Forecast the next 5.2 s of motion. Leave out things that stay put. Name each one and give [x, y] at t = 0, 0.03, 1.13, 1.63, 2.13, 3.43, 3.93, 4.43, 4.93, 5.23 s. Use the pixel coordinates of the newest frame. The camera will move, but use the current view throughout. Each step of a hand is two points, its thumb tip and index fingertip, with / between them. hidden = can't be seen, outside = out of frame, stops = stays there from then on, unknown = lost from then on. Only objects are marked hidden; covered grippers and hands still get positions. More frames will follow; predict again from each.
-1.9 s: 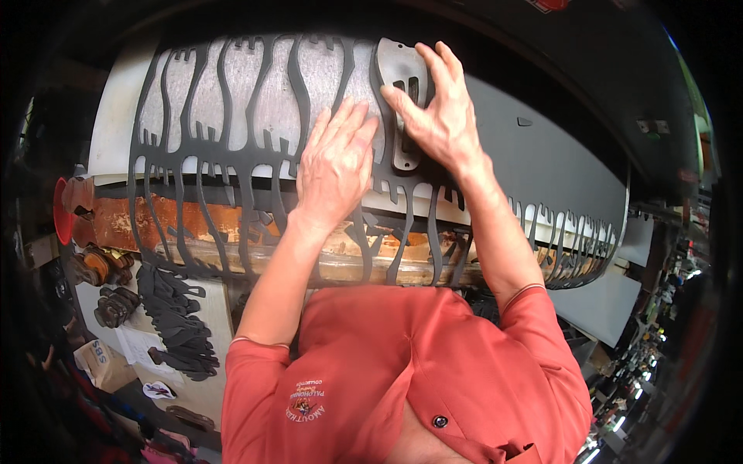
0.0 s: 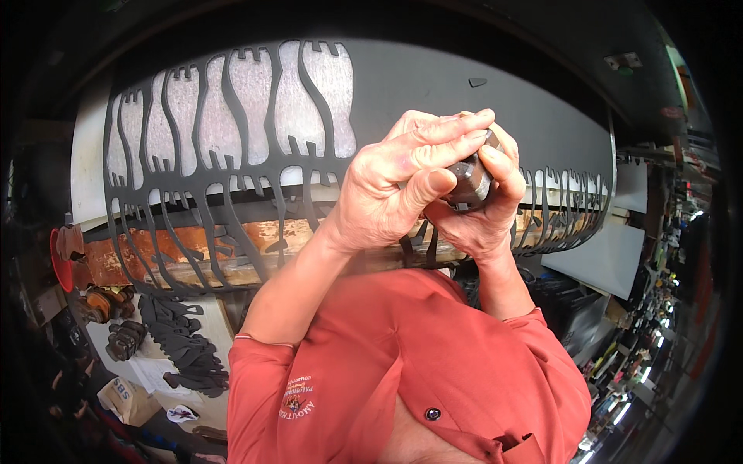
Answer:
metal sole-shaped cutting die: [467, 180] [467, 180] [448, 179] [460, 155] [488, 128] [384, 84] [394, 97] [384, 117] stops
black rubber sole piece: hidden hidden [348, 99] [137, 247] [164, 343] hidden hidden hidden hidden hidden
black rubber sheet with cutouts: [354, 168] [354, 168] [354, 168] [354, 168] [354, 168] [354, 168] [354, 168] [404, 167] [466, 167] [438, 203]
rusty sliding press tray with white cutting board: [337, 238] [337, 238] [337, 238] [337, 238] [337, 238] [337, 238] [337, 238] [399, 239] [440, 211] [431, 215]
left hand: [445, 189]/[481, 141] [446, 188]/[482, 142] [328, 94]/[360, 93] [118, 253]/[115, 244] [150, 344]/[148, 352] [382, 170]/[351, 120] [386, 162]/[377, 127] [367, 224]/[368, 210] [358, 222]/[358, 228] [404, 230]/[406, 227]
right hand: [411, 184]/[473, 150] [413, 183]/[473, 150] [418, 192]/[478, 166] [441, 172]/[518, 133] [470, 129]/[514, 81] [411, 134]/[377, 132] [403, 158]/[405, 99] [461, 133]/[475, 100] [633, 168]/[619, 165] [519, 188]/[519, 197]

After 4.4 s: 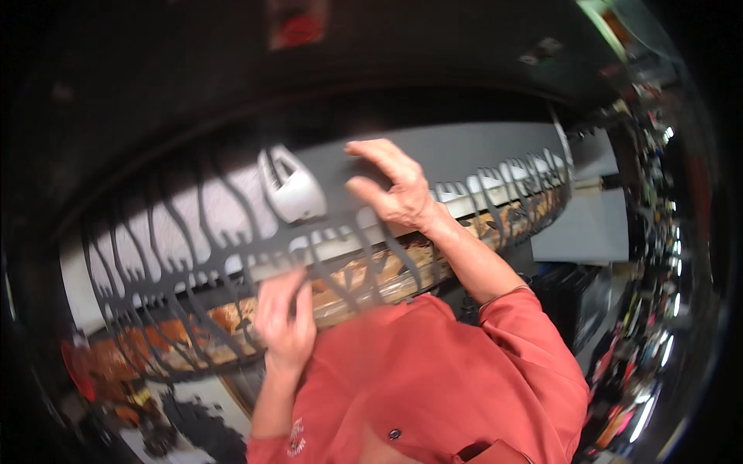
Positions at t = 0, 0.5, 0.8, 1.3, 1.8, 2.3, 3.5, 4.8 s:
metal sole-shaped cutting die: [290, 186] [290, 186] [290, 186] [290, 186] [290, 186] [289, 168] [374, 150] [349, 163]
black rubber sheet with cutouts: [319, 226] [384, 204] [364, 248] [364, 248] [313, 219] [313, 228] stops
rusty sliding press tray with white cutting board: [342, 290] [382, 249] [373, 260] [363, 263] [344, 280] [274, 311] stops
left hand: [305, 285]/[299, 273] [305, 285]/[305, 290] [346, 281]/[344, 278] [355, 272]/[353, 275] [372, 289]/[368, 288] [277, 206]/[267, 177] [398, 177]/[343, 125] [270, 225]/[275, 226]
right hand: [360, 178]/[362, 143] [561, 127]/[545, 132] [453, 203]/[457, 210] [448, 201]/[455, 206] [478, 193]/[481, 201] [289, 212]/[275, 176] [378, 123]/[346, 118] [366, 160]/[348, 134]

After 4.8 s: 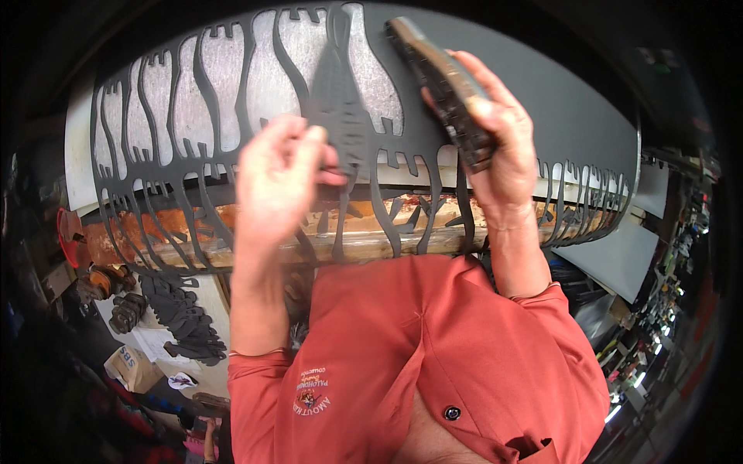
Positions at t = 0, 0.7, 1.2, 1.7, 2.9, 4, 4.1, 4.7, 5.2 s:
metal sole-shaped cutting die: [443, 90] [479, 79] [485, 92] [485, 92] [485, 92] [485, 92] [485, 92] [473, 77] [427, 65]
black rubber sole piece: [340, 104] [161, 205] [274, 228] [289, 252] [205, 333] hidden hidden hidden hidden
left hand: [318, 127]/[322, 130] [151, 236]/[146, 217] [261, 241]/[256, 203] [277, 241]/[271, 212] [207, 333]/[207, 323] [157, 271]/[153, 255] [188, 228]/[189, 209] [395, 136]/[396, 124] [404, 139]/[401, 128]
right hand: [471, 98]/[455, 57] [468, 105]/[491, 67] [276, 166]/[261, 131] [291, 192]/[250, 177] [333, 149]/[332, 151] [397, 255]/[391, 236] [444, 174]/[455, 141] [459, 123]/[481, 77] [417, 123]/[437, 63]

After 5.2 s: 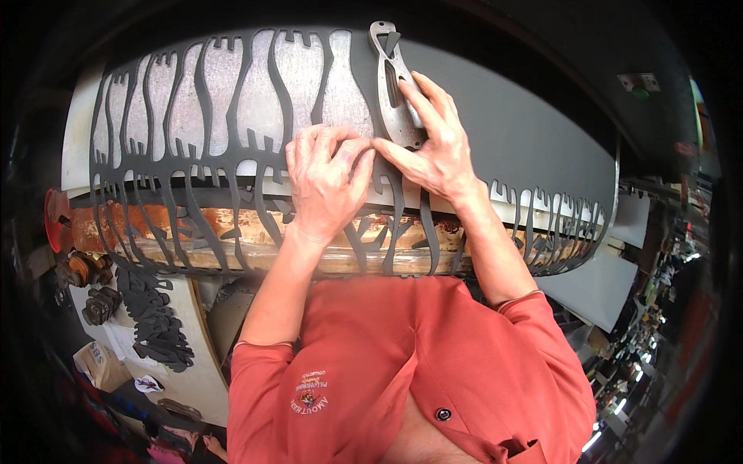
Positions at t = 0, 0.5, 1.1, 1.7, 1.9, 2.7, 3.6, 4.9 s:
metal sole-shaped cutting die: [395, 87] [399, 95] [397, 118] [397, 118] [397, 118] [397, 118] [438, 73] [524, 152]
black rubber sheet with cutouts: [371, 157] [371, 157] [401, 144] [419, 199] [419, 199] [391, 151] [413, 161] [413, 161]
rusty sliding press tray with white cutting board: [360, 238] [360, 238] [403, 228] [421, 231] [421, 226] [390, 229] [400, 234] [400, 234]
left hand: [368, 154]/[365, 144] [363, 150]/[367, 139] [345, 226]/[347, 230] [390, 228]/[391, 227] [412, 225]/[407, 229] [419, 239]/[413, 241] [380, 113]/[383, 83] [251, 110]/[278, 94]
right hand: [381, 140]/[403, 86] [383, 151]/[410, 93] [567, 164]/[561, 159] [516, 202]/[512, 208] [502, 200]/[504, 207] [519, 201]/[512, 211] [458, 83]/[444, 53] [554, 182]/[534, 142]

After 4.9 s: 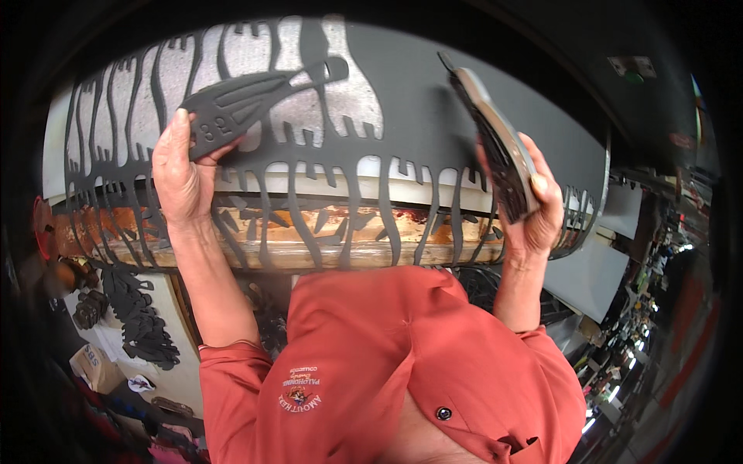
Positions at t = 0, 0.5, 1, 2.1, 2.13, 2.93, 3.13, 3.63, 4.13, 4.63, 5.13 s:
metal sole-shaped cutting die: [496, 142] [483, 144] [483, 144] [404, 87] [405, 86] [391, 85] stops
black rubber sole piece: [250, 102] [326, 141] [184, 120] [158, 270] stops
black rubber sheet with cutouts: [348, 151] [348, 151] [348, 151] [348, 151] [348, 151] [348, 151] [348, 151] [378, 143] [422, 201] [346, 186] [349, 163]
rusty sliding press tray with white cutting board: [348, 238] [348, 238] [348, 238] [348, 238] [348, 238] [348, 238] [348, 238] [370, 238] [409, 233] [339, 213] [336, 196]
left hand: [189, 111]/[218, 92] [278, 109]/[295, 87] [164, 81]/[141, 75] [400, 163]/[394, 108] [399, 160]/[395, 109] [406, 151]/[400, 109] [373, 210]/[375, 180] [361, 225]/[364, 224] [371, 218]/[372, 216] [417, 226]/[410, 218] [425, 222]/[413, 220]
right hand: [532, 177]/[509, 130] [370, 171]/[374, 138] [452, 158]/[496, 122] [432, 75]/[420, 49] [439, 66]/[436, 37] [424, 78]/[410, 37] [404, 138]/[429, 84] [439, 155]/[461, 133] [549, 210]/[542, 213] [480, 202]/[482, 210] [489, 195]/[492, 203]

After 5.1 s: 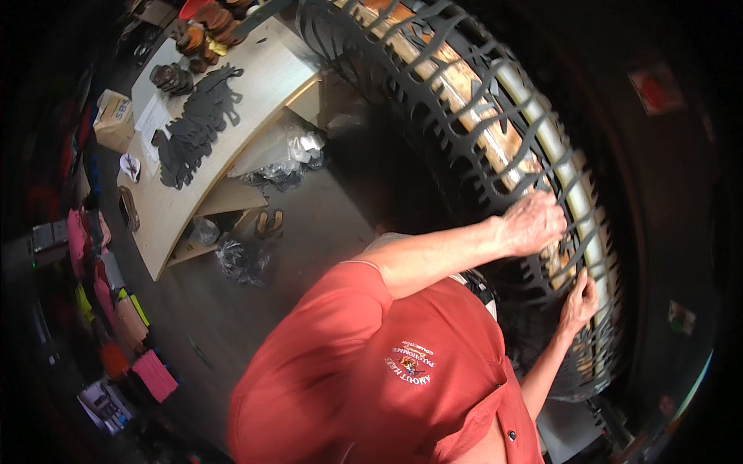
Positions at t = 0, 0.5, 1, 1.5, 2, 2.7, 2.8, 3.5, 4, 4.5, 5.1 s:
metal sole-shaped cutting die: [566, 169] [566, 169] [563, 180] [587, 252] [563, 250] [563, 257] [568, 261] [574, 214] [567, 204] [567, 198] [555, 207]
black rubber sole piece: hidden hidden hidden hidden [601, 189] [567, 158] [530, 100] [470, 52] [470, 52] [470, 52] hidden
black rubber sheet with cutouts: [557, 162] [512, 169] [512, 169] [512, 169] [512, 169] [512, 169] [512, 169] [512, 169] [512, 169] [512, 169] [532, 205]
rusty sliding press tray with white cutting board: [517, 174] [448, 236] [448, 236] [448, 236] [448, 236] [448, 236] [448, 236] [448, 236] [448, 236] [448, 236] [484, 263]
left hand: [555, 239]/[552, 231] [521, 214]/[522, 217] [544, 113]/[557, 107] [620, 212]/[626, 205] [601, 165]/[601, 188] [556, 137]/[558, 152] [511, 67]/[521, 77] [544, 152]/[553, 135] [534, 231]/[568, 198] [534, 226]/[555, 201] [475, 228]/[477, 229]
right hand: [583, 271]/[575, 283] [584, 148]/[603, 144] [583, 135]/[607, 128] [571, 222]/[631, 213] [559, 224]/[629, 212] [555, 237]/[626, 231] [558, 242]/[631, 245] [579, 230]/[575, 200] [541, 235]/[578, 209] [546, 235]/[585, 216] [649, 342]/[646, 337]

